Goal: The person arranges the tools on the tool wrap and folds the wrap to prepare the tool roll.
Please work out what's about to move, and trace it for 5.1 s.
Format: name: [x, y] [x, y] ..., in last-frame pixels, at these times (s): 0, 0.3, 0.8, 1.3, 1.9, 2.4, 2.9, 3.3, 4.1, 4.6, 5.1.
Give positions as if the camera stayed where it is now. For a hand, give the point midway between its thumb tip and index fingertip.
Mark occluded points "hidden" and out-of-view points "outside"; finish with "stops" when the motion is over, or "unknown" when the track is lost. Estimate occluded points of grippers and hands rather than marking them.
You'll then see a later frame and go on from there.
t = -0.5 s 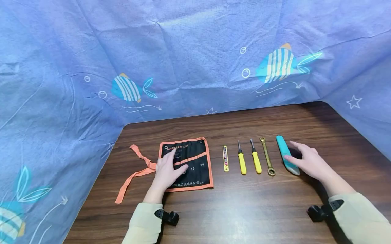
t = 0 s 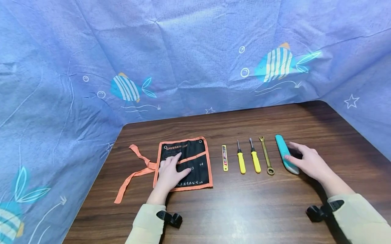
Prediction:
left hand: [185, 161] [187, 163] [186, 164] [183, 164] [177, 167] [179, 163] [182, 166] [183, 169] [180, 166] [181, 166] [187, 168]

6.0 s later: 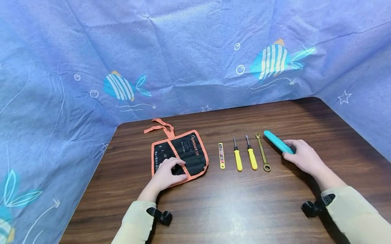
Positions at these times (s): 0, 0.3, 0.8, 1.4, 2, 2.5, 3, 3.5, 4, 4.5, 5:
teal utility knife: [280, 144] [274, 143] [259, 144] [244, 149] [227, 155] [215, 165] [208, 170] [206, 169] [203, 171] stops
left hand: [186, 170] [187, 173] [188, 174] [189, 176] [189, 177] [188, 178] stops
right hand: [286, 147] [279, 146] [265, 146] [250, 151] [232, 156] [219, 167] [211, 171] [204, 172] [197, 174] [201, 174] [213, 171]

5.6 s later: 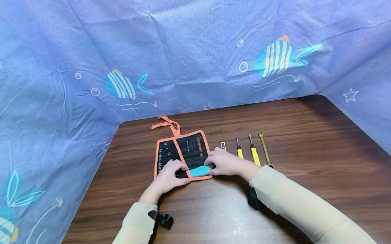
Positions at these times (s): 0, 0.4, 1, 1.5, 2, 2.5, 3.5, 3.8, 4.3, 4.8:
teal utility knife: [198, 171] [192, 173] stops
right hand: [208, 171] [202, 172] [195, 174] [201, 170] [223, 159] [249, 153] [268, 159] [273, 159] stops

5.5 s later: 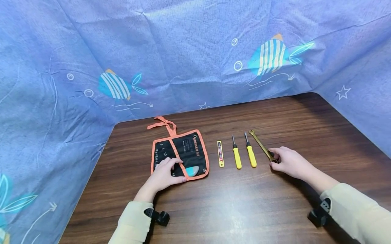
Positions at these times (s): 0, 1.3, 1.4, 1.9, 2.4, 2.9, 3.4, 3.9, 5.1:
brass-colored wrench: [263, 147] [264, 146] [263, 146] [264, 145] [266, 144] [267, 144] [268, 143] [262, 139] [228, 150]
right hand: [271, 157] [276, 155] [276, 155] [273, 153] [274, 151] [277, 149] [276, 147] [271, 143] [236, 152]

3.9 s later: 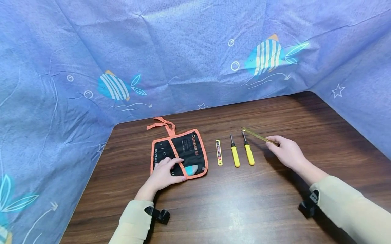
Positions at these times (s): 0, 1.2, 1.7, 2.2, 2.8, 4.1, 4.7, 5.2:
brass-colored wrench: [260, 137] [227, 148] [211, 155] [204, 160] [196, 161] [192, 161] stops
right hand: [268, 141] [234, 150] [219, 155] [210, 159] [203, 161] [193, 162] [206, 156] [206, 158]

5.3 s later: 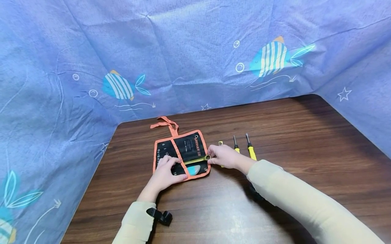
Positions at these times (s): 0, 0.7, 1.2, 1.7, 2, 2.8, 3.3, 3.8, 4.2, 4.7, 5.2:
right hand: [208, 160] [198, 161] [194, 162] [194, 163] [195, 162] [212, 154] [225, 150] [242, 145] [250, 147] [252, 154] [253, 155]

